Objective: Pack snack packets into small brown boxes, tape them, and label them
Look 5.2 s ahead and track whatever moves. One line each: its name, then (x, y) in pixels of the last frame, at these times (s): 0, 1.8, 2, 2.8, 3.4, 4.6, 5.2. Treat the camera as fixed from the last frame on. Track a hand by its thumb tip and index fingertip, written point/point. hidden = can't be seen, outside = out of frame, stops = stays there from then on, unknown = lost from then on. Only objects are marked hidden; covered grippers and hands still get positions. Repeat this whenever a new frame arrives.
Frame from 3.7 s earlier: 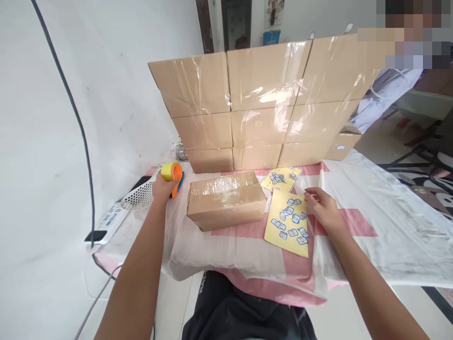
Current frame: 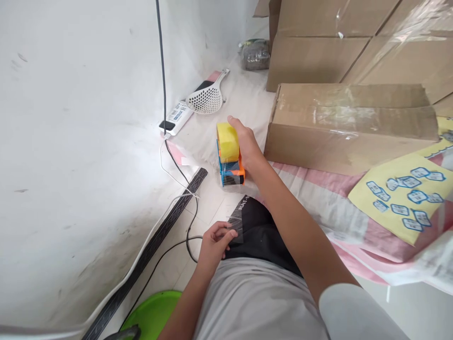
orange tape dispenser with yellow roll: (229, 153) hidden (231, 106) (238, 104) stops
strip of clear tape: (236, 225) (204, 212) (206, 210) (252, 208) (371, 155) (352, 101) (342, 108)
left hand: (237, 231)/(232, 228) (205, 204)/(209, 208) (205, 201)/(210, 207) (249, 197)/(245, 214) (333, 175)/(308, 162) (326, 123)/(299, 120) (322, 123)/(306, 125)

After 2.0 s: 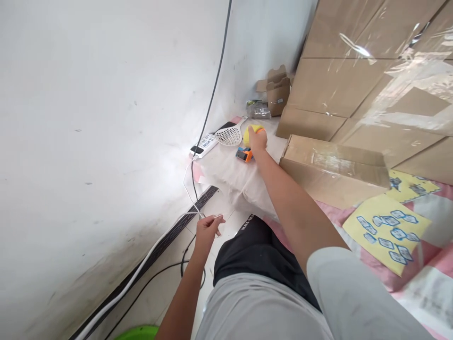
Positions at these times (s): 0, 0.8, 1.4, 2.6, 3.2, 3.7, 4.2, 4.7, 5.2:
strip of clear tape: (222, 224) (267, 222) (346, 189) (335, 157) (331, 159) (326, 154) (336, 153) stops
small blue and white label sticker: hidden hidden hidden hidden hidden hidden (409, 217) (400, 228) (407, 218)
left hand: (222, 216)/(224, 222) (264, 214)/(258, 229) (326, 200)/(309, 191) (320, 167)/(302, 163) (318, 167)/(307, 166) (323, 178)/(331, 166) (318, 216)/(323, 199) (319, 212)/(323, 199) (366, 219)/(368, 217)
right hand: (250, 126)/(254, 131) (266, 225)/(257, 210) (368, 158)/(358, 164) (345, 130)/(341, 136) (335, 144)/(339, 136) (334, 145)/(335, 137) (427, 220)/(413, 218) (396, 227)/(407, 232) (420, 220)/(418, 220)

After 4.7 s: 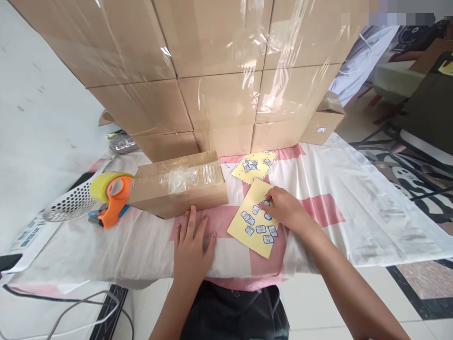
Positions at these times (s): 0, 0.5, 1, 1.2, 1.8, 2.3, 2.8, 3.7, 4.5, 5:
small blue and white label sticker: (265, 202) (257, 200) (253, 197) (252, 202) (252, 206) (254, 203) (256, 204) (262, 192) (223, 174) (226, 180)
left hand: (210, 232)/(208, 216) (233, 223)/(236, 218) (251, 203)/(251, 207) (251, 203)/(253, 208) (251, 206)/(254, 213) (250, 206)/(252, 210) (247, 205)/(247, 212) (246, 205)/(246, 216) (250, 216)/(248, 223) (251, 216)/(247, 226)
right hand: (263, 203)/(269, 203) (263, 198)/(262, 198) (258, 204)/(257, 202) (258, 206)/(255, 206) (257, 205)/(257, 210) (260, 202)/(262, 208) (264, 203)/(267, 207) (266, 192)/(268, 198) (226, 175)/(224, 177) (226, 183)/(228, 179)

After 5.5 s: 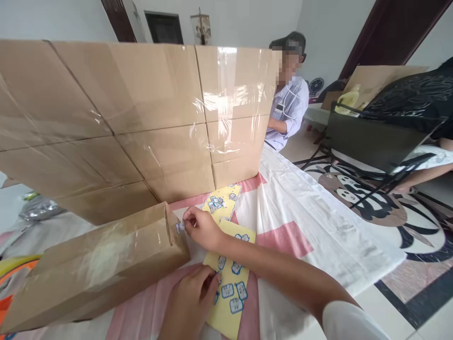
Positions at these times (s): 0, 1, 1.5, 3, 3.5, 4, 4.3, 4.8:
taped small brown box: (103, 266) (103, 266) (103, 266) (113, 262) (112, 261) (109, 260) (101, 270) (89, 290)
strip of clear tape: (104, 257) (104, 257) (104, 257) (104, 257) (110, 248) (111, 243) (106, 252) (87, 271)
left hand: (216, 274)/(213, 290) (224, 269)/(221, 282) (216, 265)/(221, 268) (63, 291)/(75, 268) (62, 291)/(75, 270) (60, 288)/(80, 272) (54, 293)/(73, 275) (23, 319)/(23, 299)
right hand: (187, 224)/(183, 222) (182, 231)/(184, 224) (184, 229)/(186, 221) (185, 241)/(180, 229) (165, 275)/(168, 228) unknown

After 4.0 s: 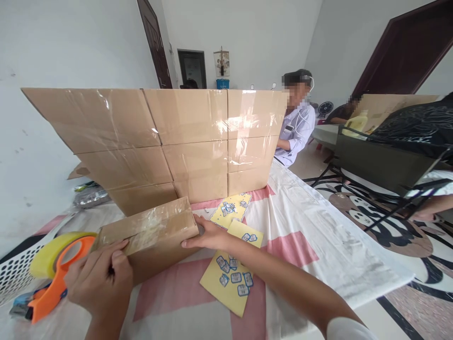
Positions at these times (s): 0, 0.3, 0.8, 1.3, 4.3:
taped small brown box: (147, 240) (144, 245) (149, 248) (326, 208) (275, 166)
strip of clear tape: (151, 227) (149, 232) (145, 238) hidden hidden
small brown box with tabbed flaps: (79, 172) (79, 172) (79, 172) (79, 172) outside
left hand: (116, 254)/(128, 246) (112, 257)/(124, 247) (95, 270)/(94, 257) (135, 256)/(135, 248) outside

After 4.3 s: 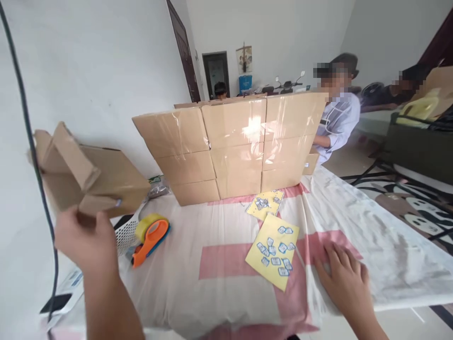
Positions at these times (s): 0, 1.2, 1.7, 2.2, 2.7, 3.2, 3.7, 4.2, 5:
small brown box with tabbed flaps: (92, 179) (206, 225) (206, 225) (206, 225) (206, 225) (205, 226) (208, 226) (211, 231) (207, 228)
clear and green snack packet: (159, 188) (159, 188) (170, 194) (186, 204) (211, 219) (209, 220) (211, 221) (208, 224) hidden
left hand: (107, 206)/(97, 198) (160, 174)/(156, 174) unknown

